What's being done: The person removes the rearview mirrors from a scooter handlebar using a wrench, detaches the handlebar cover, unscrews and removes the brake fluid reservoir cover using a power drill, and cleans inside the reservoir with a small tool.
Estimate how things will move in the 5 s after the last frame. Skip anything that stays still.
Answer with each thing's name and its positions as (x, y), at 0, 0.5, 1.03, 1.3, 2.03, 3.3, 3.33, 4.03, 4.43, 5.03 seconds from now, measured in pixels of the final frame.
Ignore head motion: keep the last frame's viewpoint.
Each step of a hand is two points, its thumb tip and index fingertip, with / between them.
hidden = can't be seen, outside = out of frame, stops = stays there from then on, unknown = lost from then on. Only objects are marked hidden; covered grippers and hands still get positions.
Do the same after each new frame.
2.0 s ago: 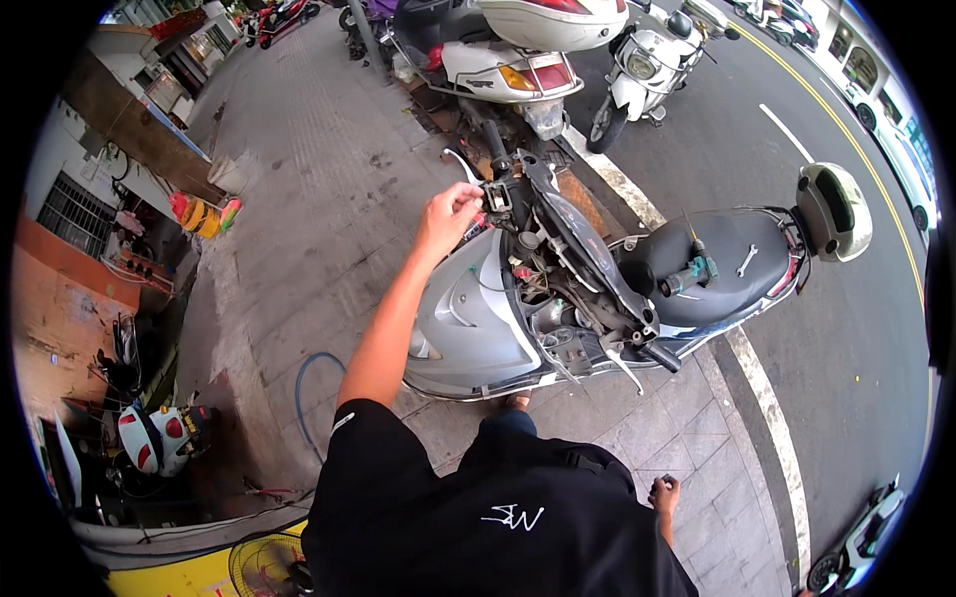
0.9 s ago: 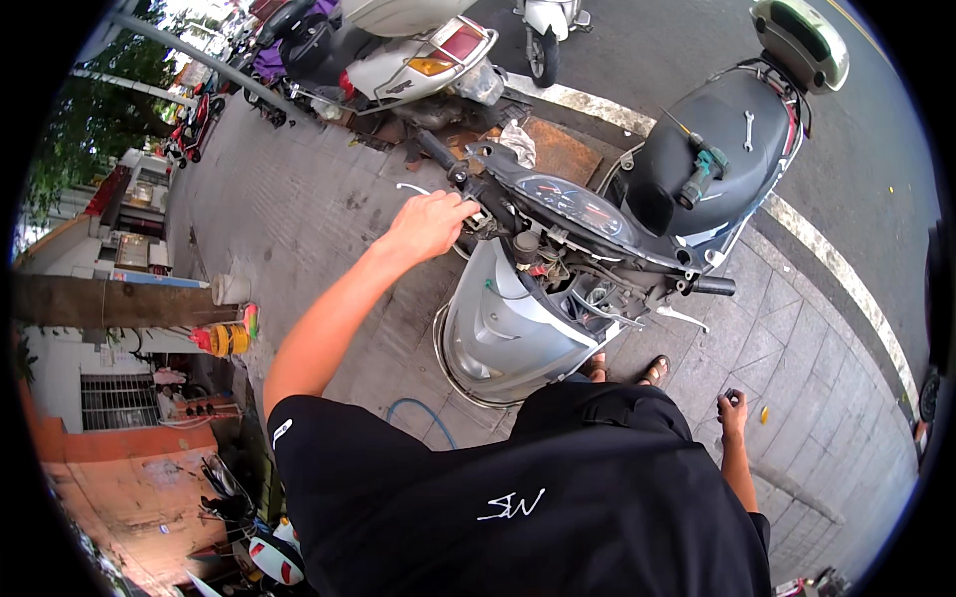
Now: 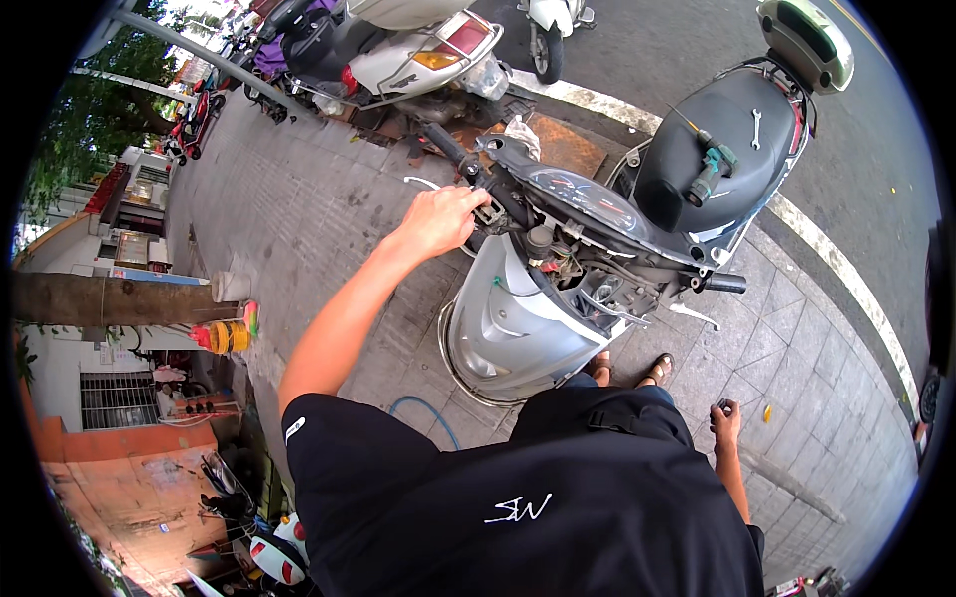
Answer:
black brake reservoir cover with rubber diaphragm: (726, 407) (722, 416) (734, 436) (740, 461) (808, 496) (787, 569) (776, 580) (690, 560) (649, 579) (499, 547)
left hand: (466, 215)/(483, 200) (458, 222)/(462, 195) (460, 270)/(463, 258) (506, 284)/(508, 270) (829, 452)/(819, 449) (782, 584)/(775, 575) (773, 593)/(767, 584) (672, 574)/(676, 557) (628, 590)/(634, 576) (481, 547)/(490, 536)
right hand: (713, 408)/(722, 403) (711, 412)/(720, 406) (719, 430)/(730, 423) (719, 449)/(734, 439) (802, 492)/(818, 495) (700, 550)/(695, 541) (708, 532)/(703, 523) (763, 389)/(767, 380) (694, 395)/(696, 388) (616, 415)/(621, 413)

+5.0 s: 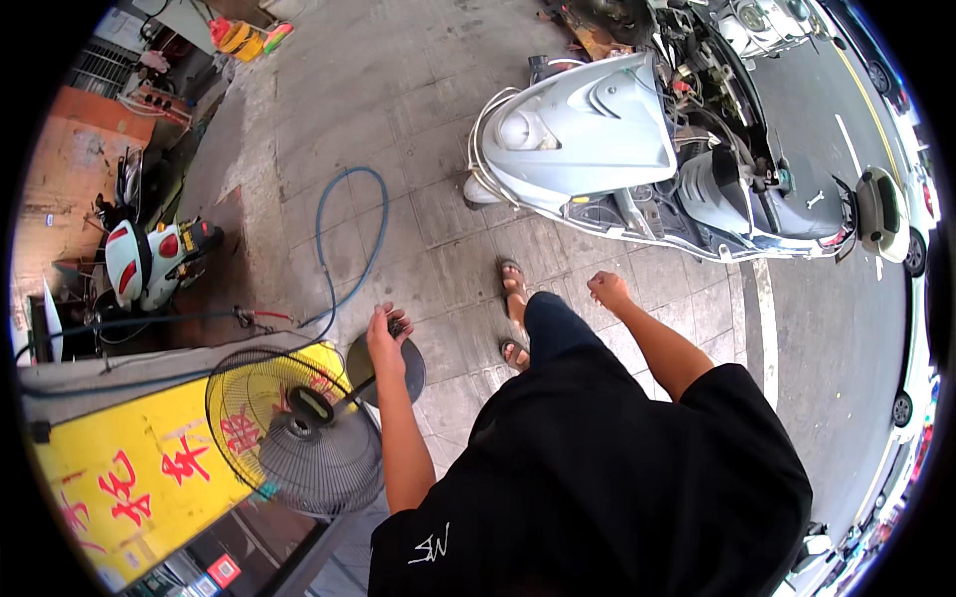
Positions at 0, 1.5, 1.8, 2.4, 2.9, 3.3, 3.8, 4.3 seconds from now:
black brake reservoir cover with rubber diaphragm: (396, 327) (374, 255) (374, 260) (391, 245) (537, 135) (617, 69) hidden hidden
small screwdriver with dark blue handle: hidden hidden hidden hidden (595, 195) (670, 97) (731, 24) (696, 11)
left hand: (379, 312)/(393, 309) (375, 239)/(377, 250) (375, 243)/(377, 254) (393, 229)/(395, 237) (547, 119)/(549, 128) (631, 55)/(634, 69) (661, 24)/(658, 27) (666, 39)/(660, 23)
right hand: (589, 284)/(591, 288) (597, 253)/(602, 257) (593, 255)/(598, 259) (576, 275)/(581, 276) (588, 207)/(589, 194) (666, 99)/(662, 90) (723, 20)/(720, 29) (695, 15)/(695, 19)

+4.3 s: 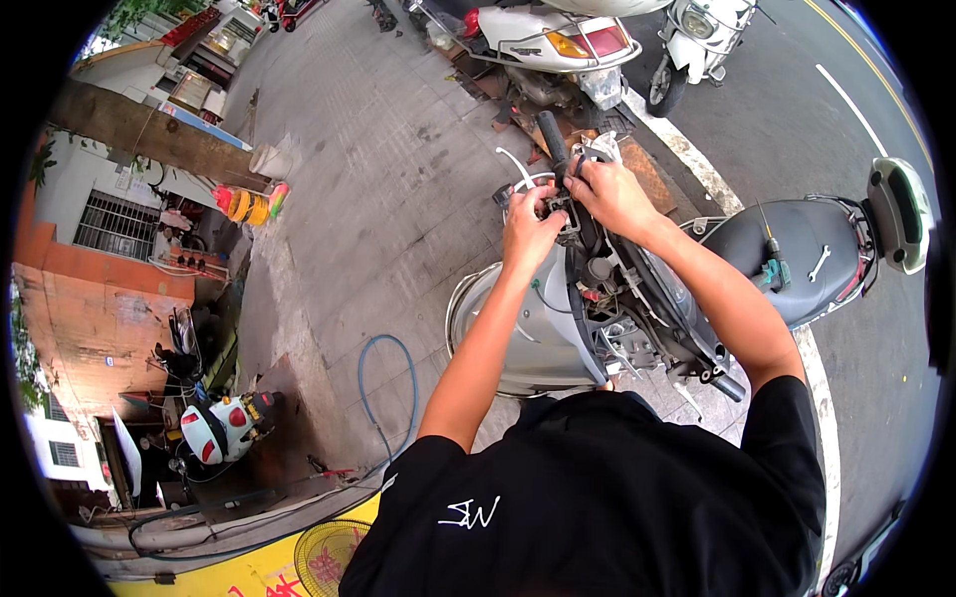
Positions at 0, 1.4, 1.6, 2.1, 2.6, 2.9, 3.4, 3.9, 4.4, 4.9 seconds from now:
black brake reservoir cover with rubber diaphragm: hidden hidden hidden hidden hidden hidden hidden (523, 264) (520, 281) (499, 289)
small screwdriver with dark blue handle: (575, 169) (581, 181) (591, 180) (580, 186) (585, 182) (589, 186) (589, 185) (614, 188) (579, 247) (540, 265)
small whitish plastic reservoir insert: hidden hidden hidden hidden hidden hidden hidden (542, 235) (541, 252) (519, 265)
left hand: (560, 216)/(550, 191) (569, 230)/(555, 194) (562, 226)/(553, 196) (553, 220)/(556, 203) (554, 216)/(558, 202) (556, 212)/(558, 202) (555, 205)/(555, 200) (526, 237)/(529, 234) (525, 255)/(528, 249) (506, 264)/(512, 260)
right hand: (572, 182)/(577, 179) (573, 191)/(578, 194) (581, 185)/(586, 195) (571, 198)/(580, 199) (575, 193)/(579, 201) (579, 192)/(583, 203) (580, 188)/(581, 194) (609, 185)/(605, 191) (577, 230)/(577, 241) (526, 262)/(537, 272)

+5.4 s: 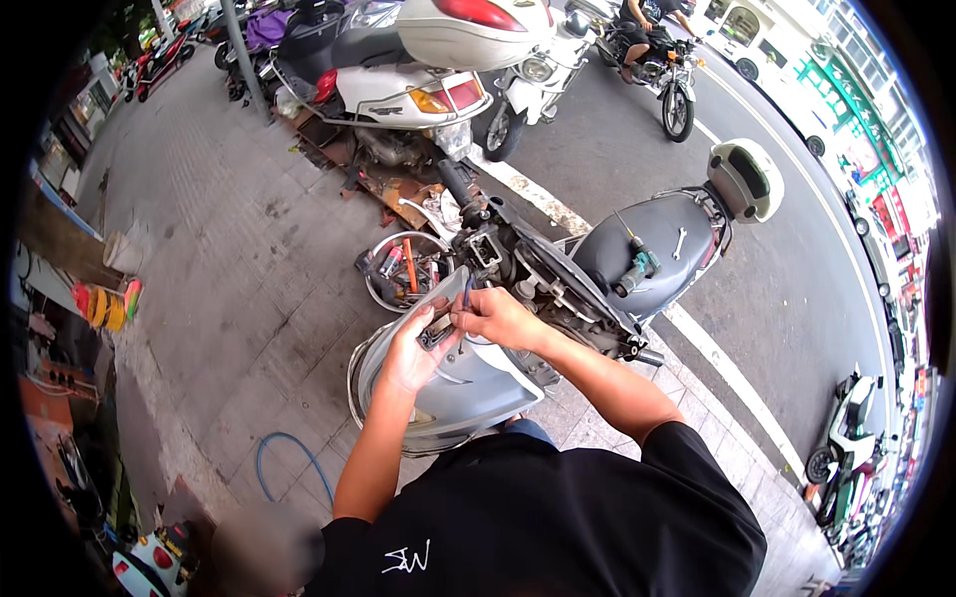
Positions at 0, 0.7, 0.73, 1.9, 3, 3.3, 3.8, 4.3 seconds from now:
black brake reservoir cover with rubber diaphragm: (436, 331) (440, 330) (440, 329) (434, 314) (393, 372) (385, 385) (387, 379) (387, 375)
small screwdriver with dark blue handle: (463, 309) (505, 297) (508, 296) (516, 292) (511, 216) (510, 221) (513, 227) (514, 229)
small whitish plastic reservoir insert: (442, 304) hidden hidden (436, 296) (392, 356) (383, 369) stops
left hand: (425, 310)/(437, 302) (438, 309)/(444, 299) (435, 309)/(442, 299) (423, 297)/(427, 283) unknown
right hand: (457, 320)/(461, 320) (502, 294)/(498, 303) (503, 297)/(496, 302) (522, 284)/(519, 294) (505, 224)/(507, 218) (507, 226)/(509, 221) (512, 231)/(510, 224) (514, 234)/(512, 226)

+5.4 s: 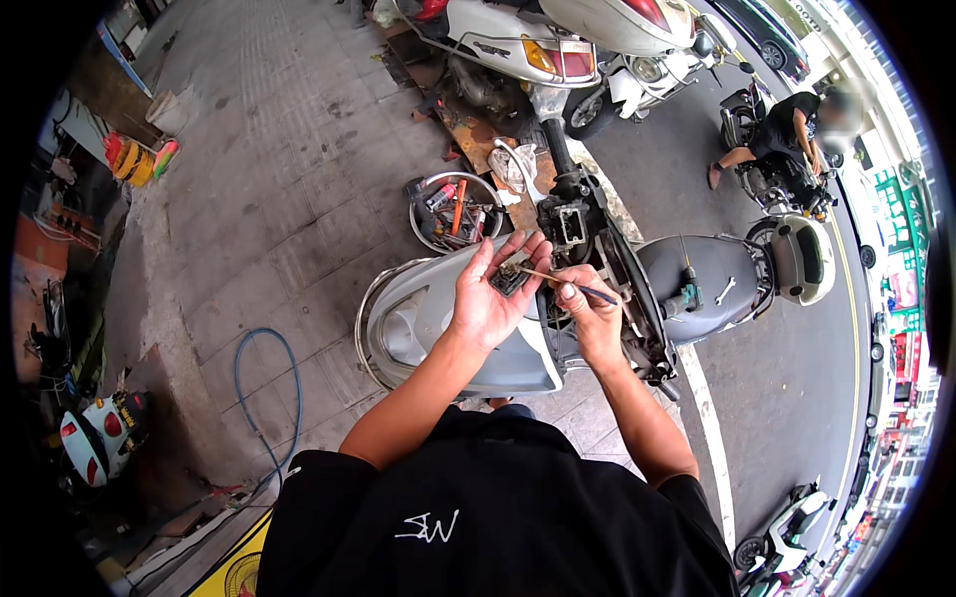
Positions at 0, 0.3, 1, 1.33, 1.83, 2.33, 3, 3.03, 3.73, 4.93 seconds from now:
black brake reservoir cover with rubber diaphragm: (509, 278) (512, 277) (432, 313) (416, 319) (423, 317) (422, 312) (428, 313) (428, 313) (423, 313) (527, 286)
small screwdriver with dark blue handle: (569, 284) (560, 300) (613, 210) (605, 213) (591, 193) (578, 194) (576, 201) (574, 201) (559, 186) (593, 274)
small whitish plastic reservoir insert: hidden hidden (438, 301) (419, 303) (427, 301) (426, 296) (433, 296) (433, 296) (429, 298) (530, 275)
left hand: (491, 240)/(524, 232) (502, 249)/(519, 235) (421, 292)/(434, 279) (402, 300)/(415, 284) (412, 298)/(427, 280) (412, 296)/(426, 276) (420, 291)/(435, 273) (420, 291)/(435, 273) (414, 292)/(429, 276) (506, 255)/(537, 247)
right hand: (560, 291)/(555, 280) (556, 306)/(552, 293) (606, 213)/(604, 211) (599, 212)/(597, 206) (589, 205)/(592, 203) (576, 204)/(579, 201) (574, 209)/(577, 210) (575, 208)/(577, 209) (557, 201)/(560, 195) (590, 275)/(578, 268)

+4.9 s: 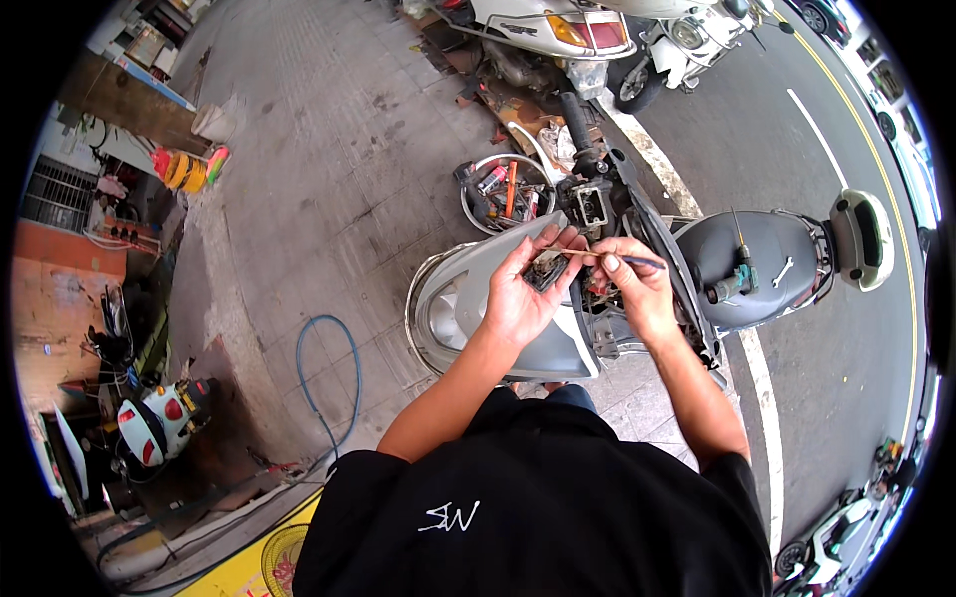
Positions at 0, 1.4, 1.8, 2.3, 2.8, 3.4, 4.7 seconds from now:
black brake reservoir cover with rubber diaphragm: (545, 270) (469, 298) (487, 275) (475, 285) (463, 294) hidden (514, 263)
small screwdriver with dark blue handle: (609, 255) (620, 203) (618, 217) (626, 238) (622, 234) (613, 227) (566, 260)
small whitish plastic reservoir insert: (548, 258) (468, 284) (488, 261) (476, 270) (465, 280) hidden hidden
left hand: (523, 239)/(554, 229) (454, 282)/(464, 263) (472, 259)/(483, 238) unknown
right hand: (605, 257)/(593, 249) (614, 211)/(614, 209) (612, 222)/(609, 216) (618, 238)/(617, 230) (609, 231)/(613, 232) (603, 219)/(604, 221) (572, 257)/(565, 255)

